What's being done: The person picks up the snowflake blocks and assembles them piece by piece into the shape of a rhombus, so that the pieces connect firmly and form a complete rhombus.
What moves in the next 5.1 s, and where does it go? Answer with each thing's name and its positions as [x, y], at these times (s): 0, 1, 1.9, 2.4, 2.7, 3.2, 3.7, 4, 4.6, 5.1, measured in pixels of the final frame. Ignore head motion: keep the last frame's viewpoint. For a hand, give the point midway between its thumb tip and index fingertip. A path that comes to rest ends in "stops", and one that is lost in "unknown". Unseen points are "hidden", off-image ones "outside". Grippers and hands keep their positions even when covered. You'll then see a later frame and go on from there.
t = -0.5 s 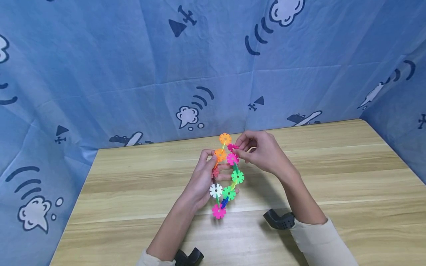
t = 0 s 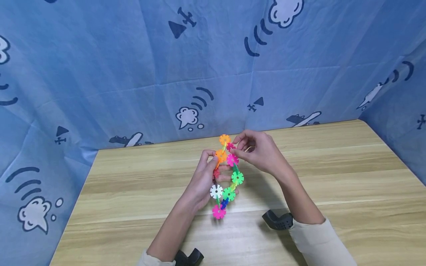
right hand: [241, 149] [240, 145] [236, 141] [240, 143] [239, 149] [239, 148] [238, 142] stops

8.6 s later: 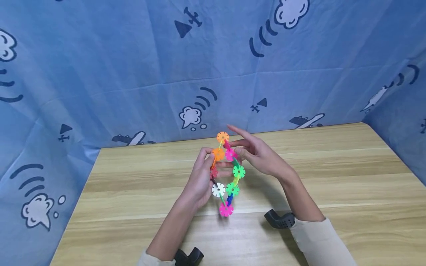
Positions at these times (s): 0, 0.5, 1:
magenta snowflake block: [227, 146] [217, 143] [219, 147]
right hand: [237, 142] [241, 161] [242, 166]

